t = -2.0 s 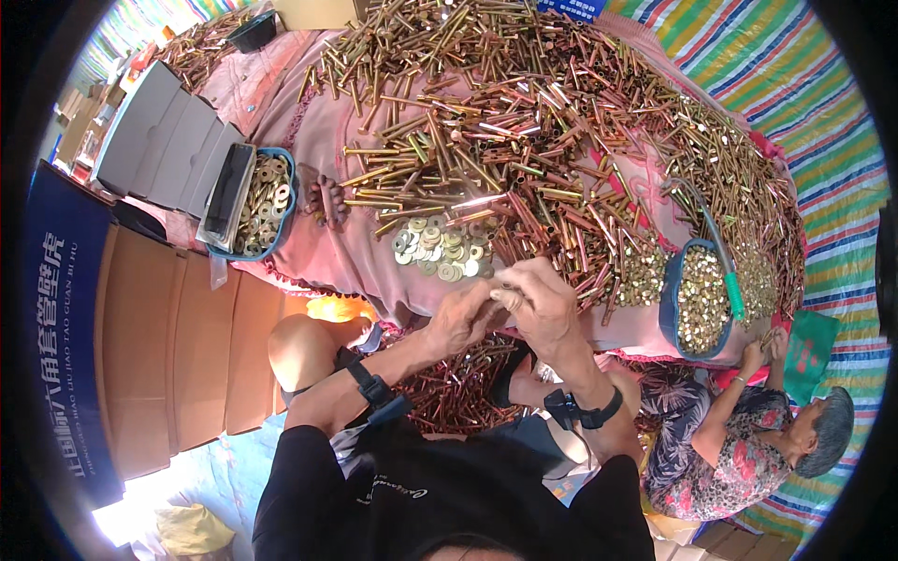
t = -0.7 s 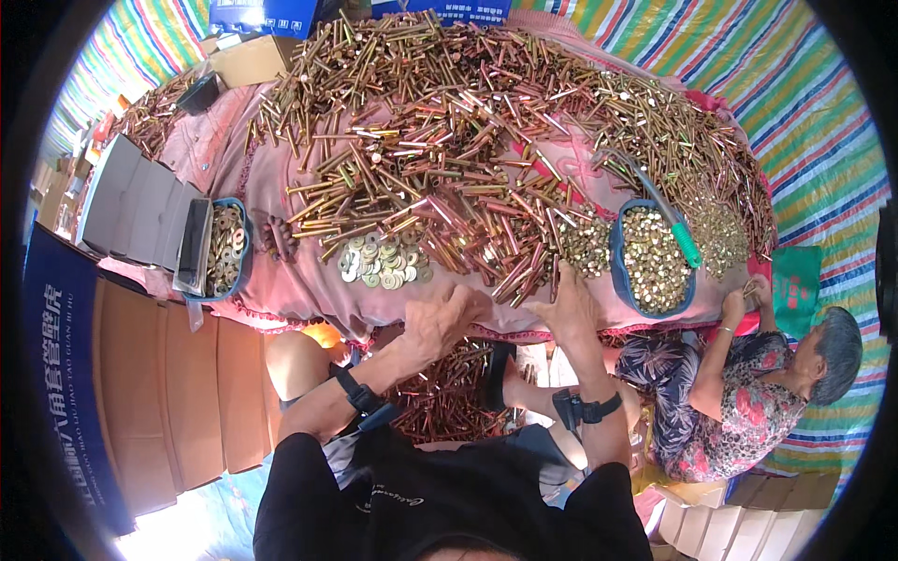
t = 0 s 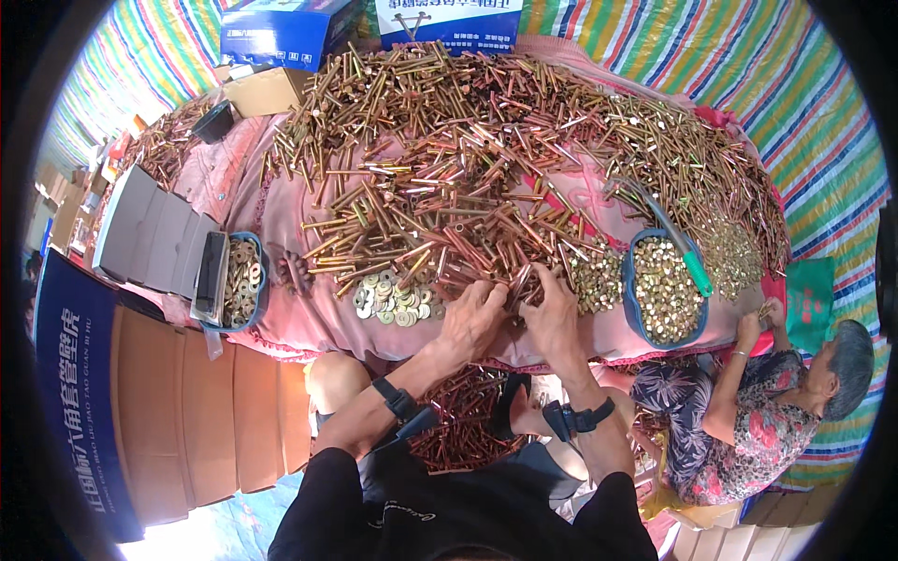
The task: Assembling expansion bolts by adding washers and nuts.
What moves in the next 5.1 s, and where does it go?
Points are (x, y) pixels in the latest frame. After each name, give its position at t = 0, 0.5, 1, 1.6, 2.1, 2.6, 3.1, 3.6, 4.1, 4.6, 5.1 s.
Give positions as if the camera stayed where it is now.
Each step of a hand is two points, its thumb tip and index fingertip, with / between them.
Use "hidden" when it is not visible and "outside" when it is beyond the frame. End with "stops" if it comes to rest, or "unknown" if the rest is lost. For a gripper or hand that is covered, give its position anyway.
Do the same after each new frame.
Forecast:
long brass hex bolt: hidden hidden hidden hidden (553, 222) (437, 291) (265, 274) (230, 292) (241, 299) (258, 303) (331, 291)
bunch of copper sleeves: (516, 285) (511, 229) (482, 210) (482, 210) hidden hidden hidden hidden hidden hidden hidden
left hand: (501, 312)/(504, 288) (499, 259)/(496, 242) (475, 322)/(471, 315) (460, 321)/(471, 297) (456, 301)/(453, 293) (435, 299)/(450, 282) (257, 272)/(280, 279) (226, 286)/(244, 300) (235, 298)/(250, 303) (246, 303)/(263, 307) (328, 290)/(343, 282)
right hand: (521, 304)/(538, 263) (523, 235)/(540, 199) (534, 226)/(535, 215) (509, 243)/(518, 231) (567, 232)/(573, 221) (454, 314)/(457, 303) (431, 428)/(433, 425) (465, 398)/(465, 394) (432, 425)/(433, 423) (481, 419)/(481, 418) (424, 435)/(426, 435)

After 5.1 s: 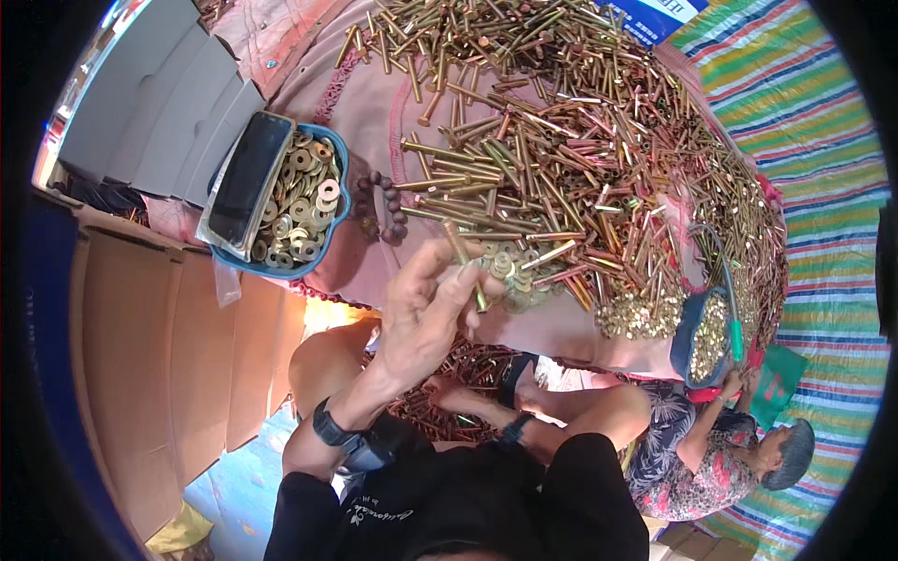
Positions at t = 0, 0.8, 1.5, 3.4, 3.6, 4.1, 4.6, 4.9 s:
long brass hex bolt: (466, 266) (529, 311) (551, 311) (567, 317) (548, 307) (555, 312) (562, 314) (568, 313)
left hand: (471, 268)/(480, 257) (533, 327)/(530, 317) (552, 320)/(550, 312) (564, 330)/(569, 303) (550, 323)/(555, 308) (557, 319)/(560, 305) (563, 323)/(568, 309) (569, 324)/(576, 309)
right hand: (430, 398)/(429, 396) (553, 298)/(552, 274) (594, 286)/(580, 285) (580, 320)/(579, 300) (612, 306)/(616, 288) (589, 308)/(599, 305) (609, 300)/(602, 293) (603, 311)/(590, 291)

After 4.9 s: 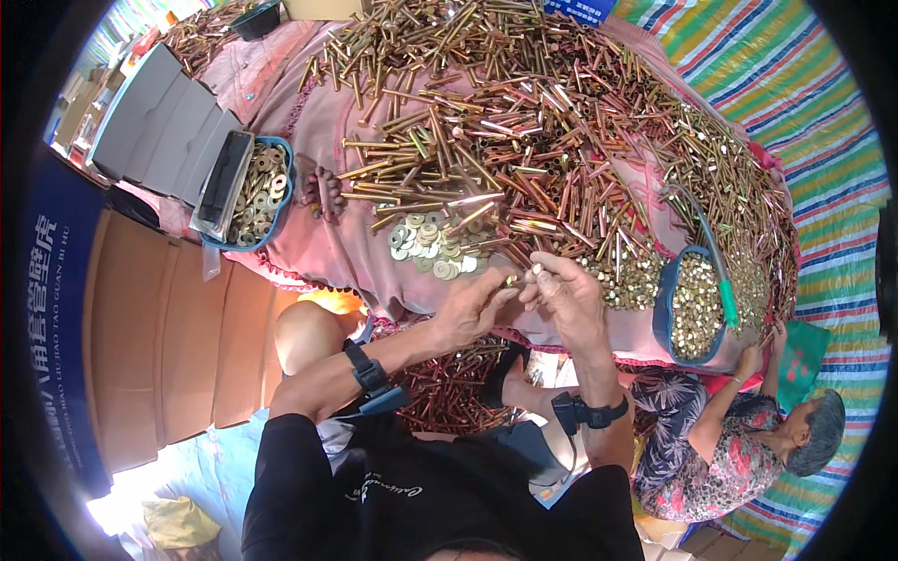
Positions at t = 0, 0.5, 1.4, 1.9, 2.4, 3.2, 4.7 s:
long brass hex bolt: (511, 280) (508, 286) (519, 283) (521, 255) (529, 255) (508, 287) (507, 317)
small brass nut: (536, 269) (513, 283) hidden hidden hidden hidden hidden
left hand: (514, 292)/(519, 276) (508, 299)/(515, 283) (515, 293)/(522, 274) (522, 275)/(527, 252) (533, 273)/(538, 244) (501, 301)/(507, 283) (505, 334)/(500, 324)
right hand: (544, 274)/(533, 257) (517, 290)/(516, 273) (518, 288)/(525, 271) (518, 264)/(530, 247) (529, 270)/(532, 249) (508, 291)/(521, 275) (513, 319)/(523, 325)

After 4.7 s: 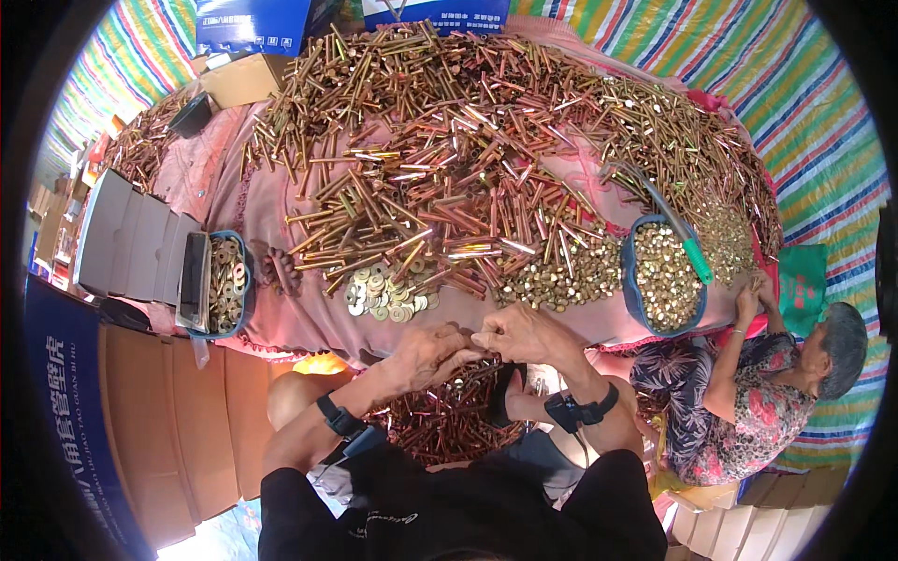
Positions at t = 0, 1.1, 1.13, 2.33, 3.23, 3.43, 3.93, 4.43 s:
long brass hex bolt: hidden (350, 238) (350, 239) (439, 312) (445, 311) (443, 312) (442, 311) (453, 308)
flat metal washer: hidden hidden hidden (461, 287) (450, 320) hidden hidden hidden
left hand: (475, 357)/(467, 348) (353, 274)/(349, 261) (353, 274)/(350, 260) (447, 322)/(448, 314) (454, 320)/(446, 290) (456, 322)/(454, 297) (452, 319)/(453, 305) (460, 319)/(461, 306)
right hand: (479, 341)/(492, 343) (452, 315)/(460, 314) (446, 312)/(454, 311) (465, 279)/(464, 280) (497, 279)/(503, 276) (477, 294)/(482, 285) (461, 293)/(459, 276) (465, 293)/(465, 286)

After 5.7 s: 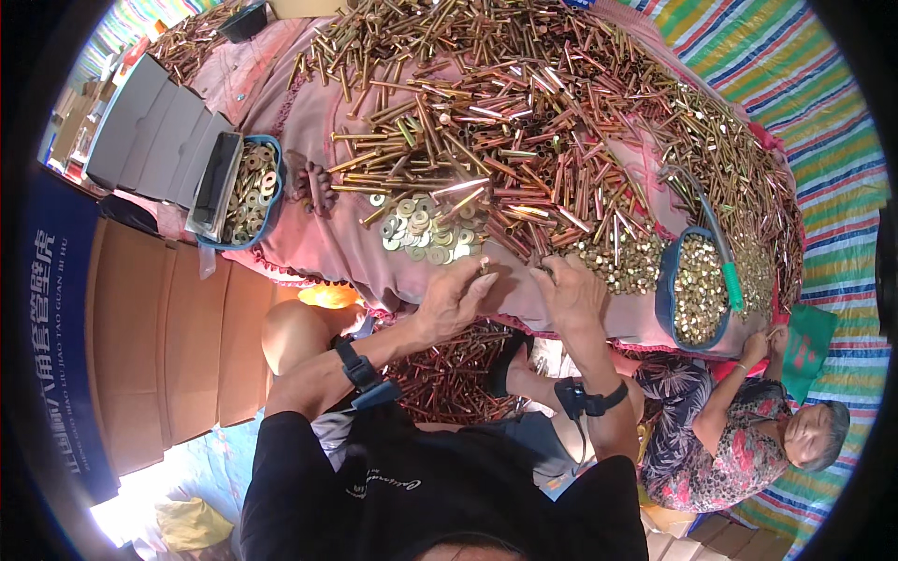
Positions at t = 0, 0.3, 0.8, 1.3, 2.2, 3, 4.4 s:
long brass hex bolt: (483, 264) (486, 267) (488, 265) (496, 267) (488, 272) (491, 272) (496, 278)
small brass nut: hidden hidden (544, 263) (506, 262) (488, 269) (491, 269) hidden
right hand: (540, 272)/(549, 267) (531, 273)/(539, 261) (540, 266)/(546, 255) (512, 267)/(509, 252) (496, 273)/(494, 262) (496, 275)/(498, 257) (484, 285)/(506, 268)

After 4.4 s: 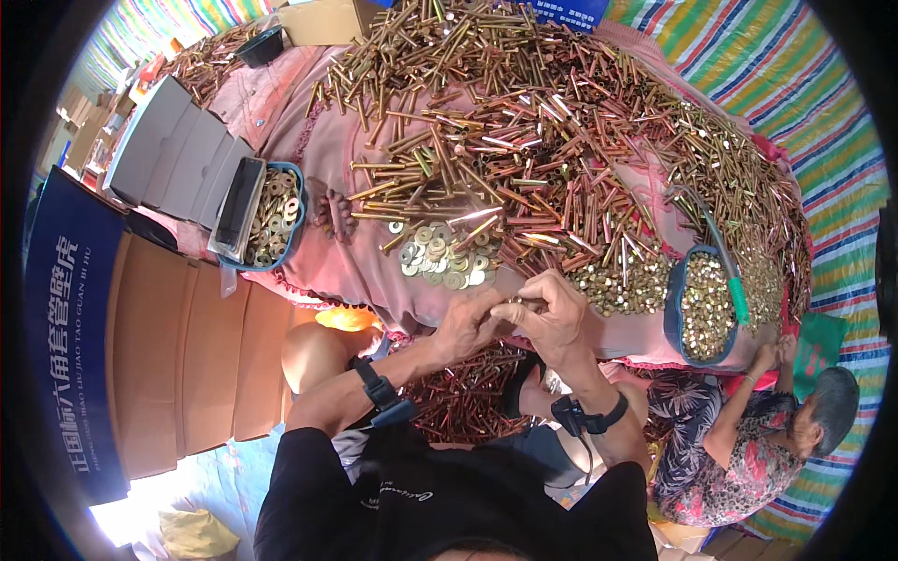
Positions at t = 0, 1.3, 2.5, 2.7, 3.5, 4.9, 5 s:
greenish brass hex bolt: hidden hidden (433, 271) (451, 292) (462, 313) (501, 302) (502, 302)
left hand: (503, 312)/(507, 301) (521, 373)/(512, 359) (448, 285)/(453, 278) (463, 300)/(464, 298) (473, 319)/(469, 316) (507, 307)/(507, 302) (507, 307)/(507, 302)
right hand: (500, 308)/(520, 292) (534, 193)/(527, 177) (496, 288)/(499, 277) (488, 292)/(489, 276) (464, 283)/(464, 275) (509, 287)/(506, 277) (510, 286)/(508, 276)

